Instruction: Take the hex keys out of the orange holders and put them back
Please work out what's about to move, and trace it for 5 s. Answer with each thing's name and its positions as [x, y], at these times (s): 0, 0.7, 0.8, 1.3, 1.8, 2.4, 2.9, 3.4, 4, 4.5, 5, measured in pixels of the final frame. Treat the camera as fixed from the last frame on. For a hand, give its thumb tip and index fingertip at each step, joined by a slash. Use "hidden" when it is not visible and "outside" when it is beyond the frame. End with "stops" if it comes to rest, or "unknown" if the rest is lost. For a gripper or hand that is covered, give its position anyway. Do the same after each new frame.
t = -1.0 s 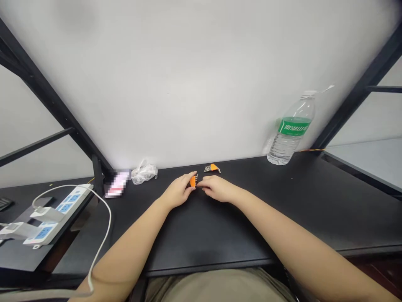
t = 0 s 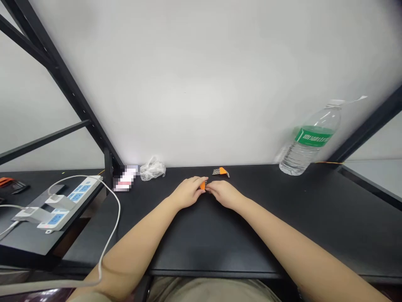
hex key set in orange holder: [203, 186] [201, 179] [199, 178] [196, 177] [196, 179] [197, 177] [195, 175] [195, 173] stops
orange hex key holder: [222, 171] [219, 171] [219, 173] [215, 179] [216, 179] [216, 178] [214, 178] [210, 182] [207, 185] stops
left hand: [204, 191]/[209, 179] [201, 182]/[206, 171] [199, 182]/[204, 170] [196, 181]/[200, 170] [196, 181]/[199, 172] [201, 184]/[201, 170] [196, 182]/[198, 169] [196, 179]/[197, 171] [205, 190]/[203, 185] stops
right hand: [209, 191]/[207, 194] [225, 178]/[219, 170] [224, 178]/[218, 174] [222, 182]/[215, 176] [222, 183]/[215, 176] [224, 182]/[217, 175] [220, 182]/[214, 177] [215, 185]/[209, 178] [211, 188]/[207, 185] [210, 187]/[205, 186] [212, 186]/[208, 188]

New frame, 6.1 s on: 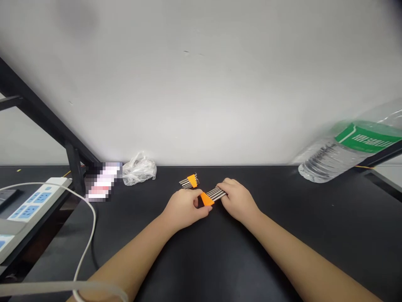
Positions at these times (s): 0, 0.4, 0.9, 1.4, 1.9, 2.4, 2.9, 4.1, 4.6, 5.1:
orange hex key holder: [207, 200] [202, 198] [203, 197] [204, 198] [204, 198] [200, 188] [203, 190] [205, 195] stops
largest silver hex key: [219, 197] [221, 193] [219, 193] [219, 193] [215, 193] [204, 209] [201, 229] [218, 201] stops
large silver hex key: [218, 195] [219, 190] [218, 187] [218, 187] [213, 191] [203, 205] [200, 225] [217, 196] [216, 199] [218, 200]
medium silver hex key: hidden [219, 187] [217, 185] [217, 185] [210, 186] [209, 191] [213, 198] hidden [216, 197] [219, 198]
left hand: [209, 209]/[197, 208] [207, 205]/[196, 207] [208, 205]/[196, 206] [208, 206]/[201, 204] [208, 207]/[201, 203] [206, 196]/[202, 190] [208, 199]/[206, 190] [209, 205]/[207, 193] [207, 203]/[206, 190] [207, 203]/[205, 189]
right hand: [227, 193]/[217, 189] [229, 189]/[221, 177] [229, 190]/[224, 176] [229, 190]/[226, 179] [224, 194]/[221, 191] [217, 204]/[214, 204] [216, 223]/[213, 223] [226, 200]/[226, 200] [226, 202]/[222, 200] [231, 186]/[223, 180]

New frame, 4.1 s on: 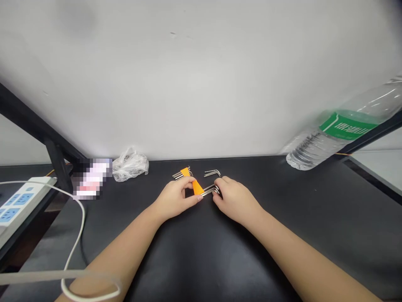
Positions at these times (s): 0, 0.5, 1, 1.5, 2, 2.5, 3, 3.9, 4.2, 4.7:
small silver hex key: [212, 174] [212, 174] [210, 175] [210, 184] [209, 188] stops
thin silver hex key: [212, 172] [212, 172] [212, 172] [209, 179] hidden hidden hidden [221, 181] [210, 188] [211, 187]
smallest silver hex key: [211, 170] [211, 170] [211, 170] [211, 170] [211, 170] [211, 170] [210, 172] [210, 176] [210, 176] [213, 181]
right hand: [218, 191]/[218, 191] [218, 193]/[214, 192] [223, 177]/[214, 172] [220, 184]/[214, 182] [221, 188]/[211, 190] [214, 194]/[205, 188] [219, 181]/[213, 174] [234, 185]/[222, 184] [224, 188]/[212, 190] [226, 187]/[216, 188]

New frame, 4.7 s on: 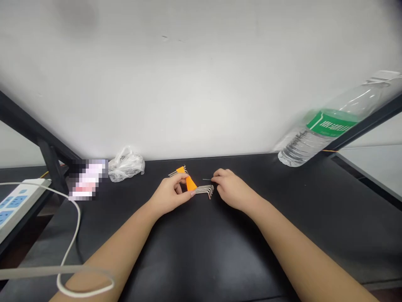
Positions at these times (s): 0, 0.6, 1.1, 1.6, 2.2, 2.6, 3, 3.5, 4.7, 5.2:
orange hex key holder: [190, 184] [184, 182] [181, 187] [179, 185] [181, 183] [184, 187] [189, 195] [188, 193] [187, 189] [187, 193]
largest silver hex key: [203, 192] [198, 187] [197, 189] [197, 198] [192, 193] [194, 196] [184, 206] hidden hidden hidden
smallest silver hex key: [207, 179] [199, 181] [198, 183] hidden hidden hidden hidden hidden hidden hidden
left hand: [193, 193]/[191, 181] [186, 192]/[187, 175] [180, 197]/[186, 181] [180, 194]/[184, 173] [182, 193]/[184, 173] [184, 198]/[188, 181] [188, 204]/[186, 198] [191, 203]/[186, 196] [190, 200]/[190, 189] [190, 203]/[192, 190]
right hand: [220, 185]/[211, 187] [209, 184]/[203, 184] [210, 188]/[208, 190] [211, 193]/[210, 196] [205, 191]/[199, 190] [206, 193]/[200, 193] [194, 202]/[195, 203] [204, 190]/[204, 191] [210, 190]/[205, 192] [209, 191]/[205, 195]

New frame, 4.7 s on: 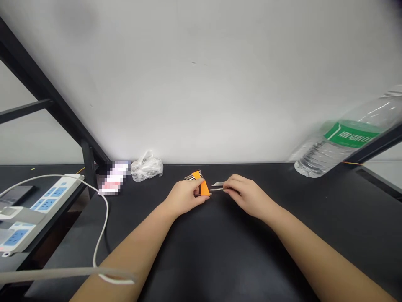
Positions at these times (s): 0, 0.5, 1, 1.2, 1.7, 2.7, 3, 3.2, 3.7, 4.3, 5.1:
orange hex key holder: [205, 189] [206, 192] [209, 192] [210, 194] [214, 195] [208, 189] [207, 190] [208, 191] [208, 190] [212, 194] [208, 190]
large silver hex key: [217, 190] [217, 193] [213, 195] [207, 197] hidden hidden hidden hidden hidden hidden hidden
left hand: [208, 199]/[207, 189] [209, 202]/[210, 191] [212, 202]/[209, 198] [213, 202]/[212, 195] [217, 203]/[215, 195] [210, 199]/[210, 182] [211, 200]/[210, 181] [211, 200]/[210, 181] [211, 201]/[211, 182] [216, 204]/[214, 196] [212, 200]/[212, 185]
right hand: [228, 190]/[223, 193] [227, 191]/[223, 195] [221, 198]/[215, 198] [216, 198]/[216, 195] [218, 193]/[220, 198] [230, 199]/[229, 201] [230, 198]/[228, 200] [230, 198]/[227, 201] [230, 197]/[227, 199] [224, 197]/[216, 201] [231, 187]/[226, 186]

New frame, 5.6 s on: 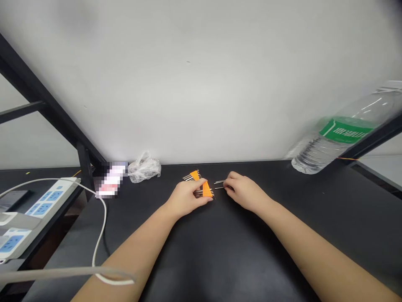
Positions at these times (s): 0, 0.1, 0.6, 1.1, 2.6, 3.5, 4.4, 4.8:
orange hex key holder: [207, 190] [207, 190] [208, 192] [210, 192] [208, 193] [210, 195] [210, 196] [213, 200]
thin silver hex key: hidden hidden hidden hidden [219, 181] [218, 193] [217, 191] [213, 193]
left hand: [211, 200]/[210, 184] [211, 201]/[210, 184] [212, 202]/[212, 185] [214, 202]/[213, 191] [213, 204]/[212, 189] [214, 205]/[214, 191] [213, 206]/[214, 190] [216, 210]/[217, 195]
right hand: [230, 188]/[227, 191] [232, 193]/[231, 195] [226, 194]/[223, 196] [222, 191]/[215, 190] [230, 185]/[224, 185] [229, 196]/[228, 199] [226, 192]/[220, 195] [222, 200]/[218, 196]

